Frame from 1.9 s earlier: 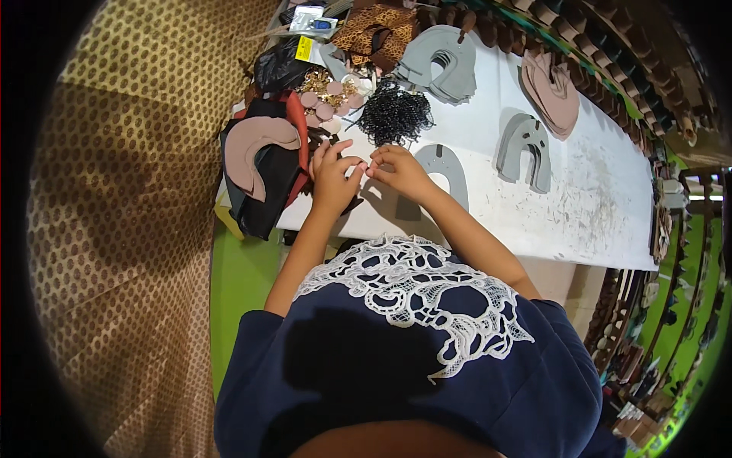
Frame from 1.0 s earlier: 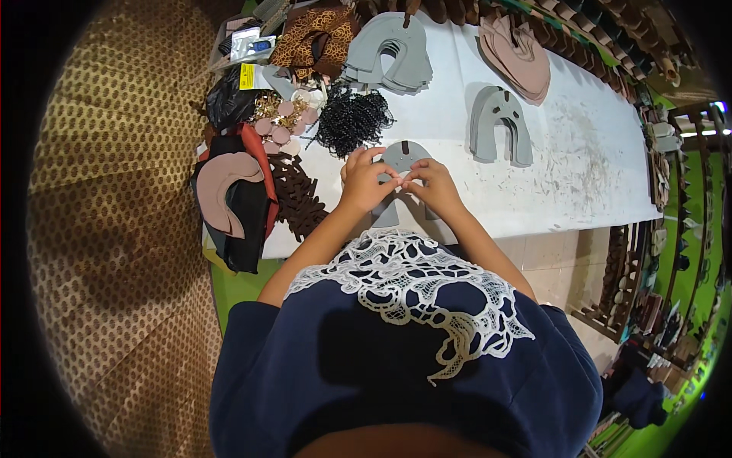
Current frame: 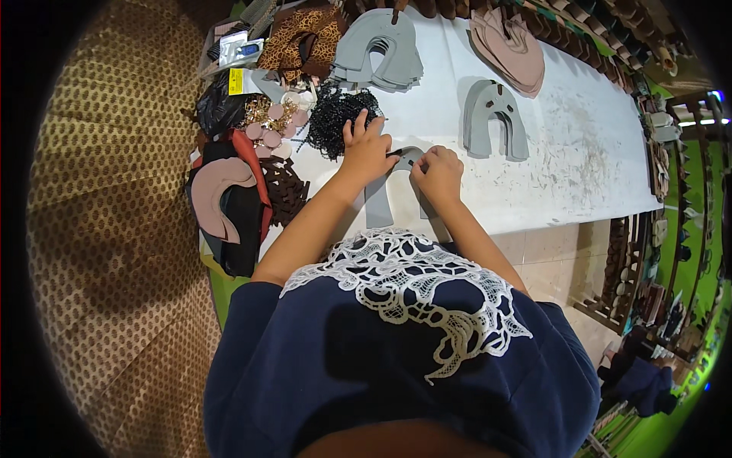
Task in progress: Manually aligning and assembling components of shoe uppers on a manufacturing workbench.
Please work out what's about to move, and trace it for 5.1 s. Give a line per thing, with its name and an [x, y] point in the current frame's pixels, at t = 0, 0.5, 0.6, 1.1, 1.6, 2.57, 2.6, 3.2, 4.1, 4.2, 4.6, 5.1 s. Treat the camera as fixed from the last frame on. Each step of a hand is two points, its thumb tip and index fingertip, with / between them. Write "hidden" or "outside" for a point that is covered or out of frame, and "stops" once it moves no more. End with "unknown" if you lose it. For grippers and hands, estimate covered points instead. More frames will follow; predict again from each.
grey U-shaped shoe upper: [405, 157] [413, 159] [414, 158] [418, 164] [418, 165] [414, 156] [414, 156] [405, 153] stops
left hand: [394, 160]/[384, 149] [403, 167]/[394, 161] [405, 167]/[395, 161] [409, 183]/[409, 170] [412, 186]/[409, 168] [404, 159]/[394, 154] [404, 158]/[394, 153] [398, 169]/[403, 147] [405, 189]/[402, 155] stops
right hand: [418, 166]/[422, 165] [413, 180]/[414, 167] [411, 182]/[414, 167] [420, 189]/[424, 177] [421, 191]/[428, 181] [419, 189]/[419, 168] stops

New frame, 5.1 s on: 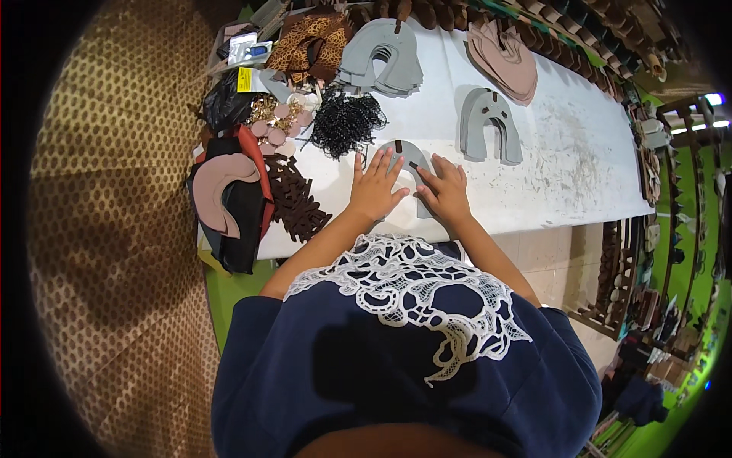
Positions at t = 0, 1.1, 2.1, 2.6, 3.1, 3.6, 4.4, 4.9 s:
grey U-shaped shoe upper: [405, 156] [405, 156] [405, 156] [402, 156] [399, 154] [386, 151] [387, 163] [386, 172]
small brown strip: hidden hidden [382, 189] [389, 161] [389, 160] [379, 166] [375, 168] [385, 167]
left hand: [406, 191]/[403, 159] [305, 200]/[301, 189] [376, 188]/[375, 184] [385, 166]/[384, 168] [399, 191]/[387, 163] [396, 192]/[385, 163] [393, 197]/[380, 167] [392, 196]/[380, 169]
right hand: [419, 190]/[420, 170] [322, 186]/[316, 177] [389, 188]/[392, 183] [418, 189]/[420, 182] [408, 155]/[416, 139] [391, 165]/[396, 153] [385, 144]/[382, 146] [393, 163]/[387, 161]

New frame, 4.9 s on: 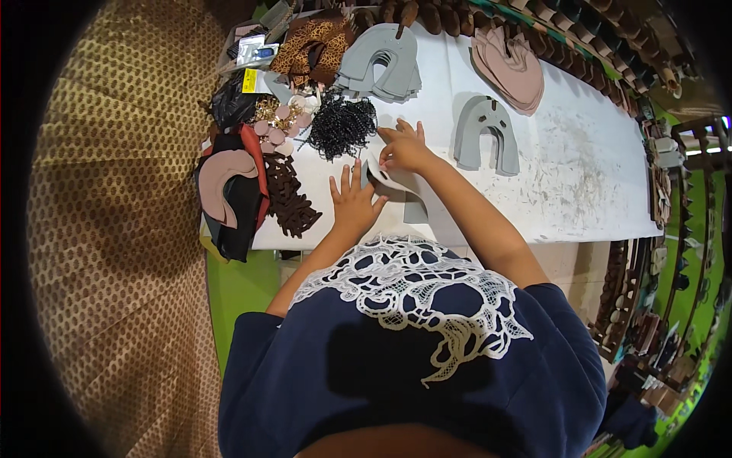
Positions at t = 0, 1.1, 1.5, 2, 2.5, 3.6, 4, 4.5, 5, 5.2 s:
grey U-shaped shoe upper: [381, 174] [387, 159] [387, 158] [393, 161] stops
right hand: [389, 166]/[383, 164] [383, 168]/[395, 159] [391, 166]/[397, 156] [415, 180]/[416, 172] [404, 188]/[404, 170] [420, 176]/[425, 175] [421, 178]/[427, 174] [384, 169]/[396, 149] [388, 169]/[400, 149] [392, 174]/[409, 150]

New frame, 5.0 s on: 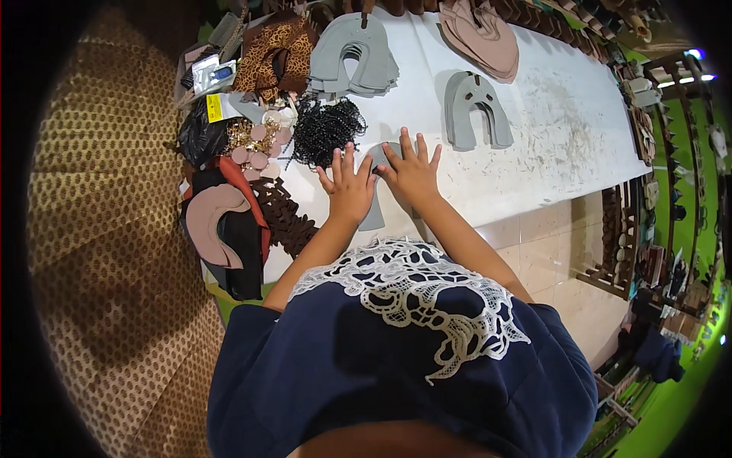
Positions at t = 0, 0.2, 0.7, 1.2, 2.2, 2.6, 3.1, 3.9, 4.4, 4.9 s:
grey U-shaped shoe upper: [381, 156] [381, 156] [381, 156] [394, 163] [471, 90] stops
small brown strip: [404, 166] [404, 166] [404, 166] [412, 168] [482, 98] hidden hidden [489, 99] stops
small brown strip: [375, 170] [375, 170] [375, 170] [381, 171] [459, 97] [462, 97] stops
left hand: [374, 177]/[369, 155] [386, 176]/[379, 148] [373, 174]/[359, 150] [368, 171]/[359, 174] [440, 96]/[431, 93] [461, 120]/[464, 93] [455, 131]/[451, 103] [317, 88]/[318, 79] [315, 82]/[319, 77] [315, 81]/[318, 77]
right hand: [382, 167]/[389, 144] [387, 170]/[398, 142] [409, 167]/[415, 147] [418, 173]/[421, 166] [482, 101]/[486, 104] [471, 117]/[469, 94] [466, 119]/[466, 98] [383, 93]/[378, 79] [387, 88]/[379, 79] [388, 90]/[380, 78]

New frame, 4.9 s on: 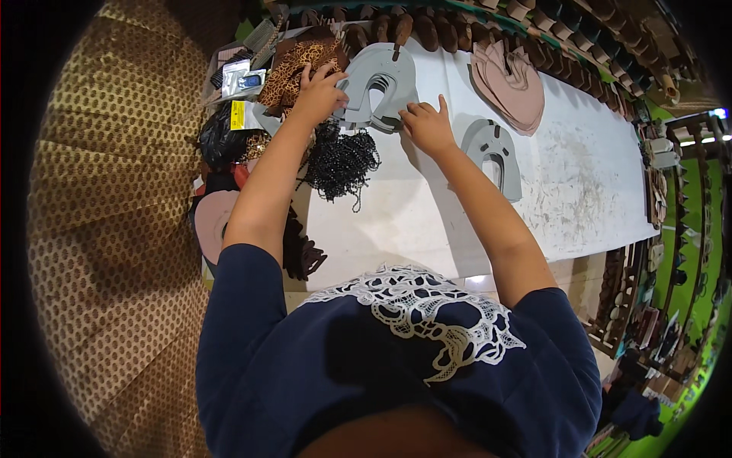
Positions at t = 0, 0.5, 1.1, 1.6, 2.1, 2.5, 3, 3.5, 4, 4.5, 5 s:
grey U-shaped shoe upper: [387, 63] [388, 63] [389, 65] [389, 72] [415, 197] stops
small brown strip: hidden hidden hidden hidden hidden hidden hidden hidden [309, 204] [389, 211] [424, 206]
left hand: [340, 105]/[343, 102] [350, 99]/[348, 92] [353, 113]/[354, 107] [353, 121]/[353, 117] [386, 254]/[385, 249] [413, 223]/[400, 195] [398, 233]/[389, 213] [286, 222]/[278, 219] [304, 214]/[302, 212] [388, 217]/[383, 212] [411, 219]/[403, 204]
right hand: [409, 126]/[404, 112] [408, 122]/[408, 115] [404, 116]/[396, 108] [412, 121]/[412, 115] [450, 246]/[449, 237] [417, 226]/[418, 196] [419, 219]/[420, 210] [358, 223]/[357, 219] [351, 217]/[351, 212] [389, 211]/[393, 205] [428, 206]/[430, 205]

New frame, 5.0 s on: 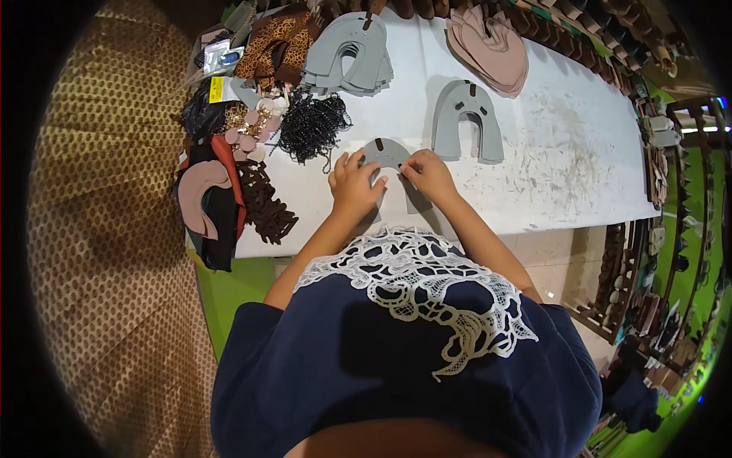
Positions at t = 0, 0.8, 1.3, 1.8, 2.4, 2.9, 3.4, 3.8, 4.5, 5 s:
grey U-shaped shoe upper: [383, 155] [384, 154] [393, 153] [399, 159] [400, 158] [399, 156] [398, 156] [396, 154] stops
left hand: [386, 182]/[378, 167] [376, 166]/[363, 142] [383, 161]/[372, 158] [390, 175]/[388, 164] [385, 181]/[388, 161] [387, 176]/[384, 162] [388, 176]/[386, 161] [387, 174]/[384, 160] [383, 158]/[377, 158] [387, 157]/[373, 147]
right hand: [403, 168]/[406, 168] [397, 162]/[398, 159] [395, 176]/[396, 163] [399, 184]/[401, 170] stops

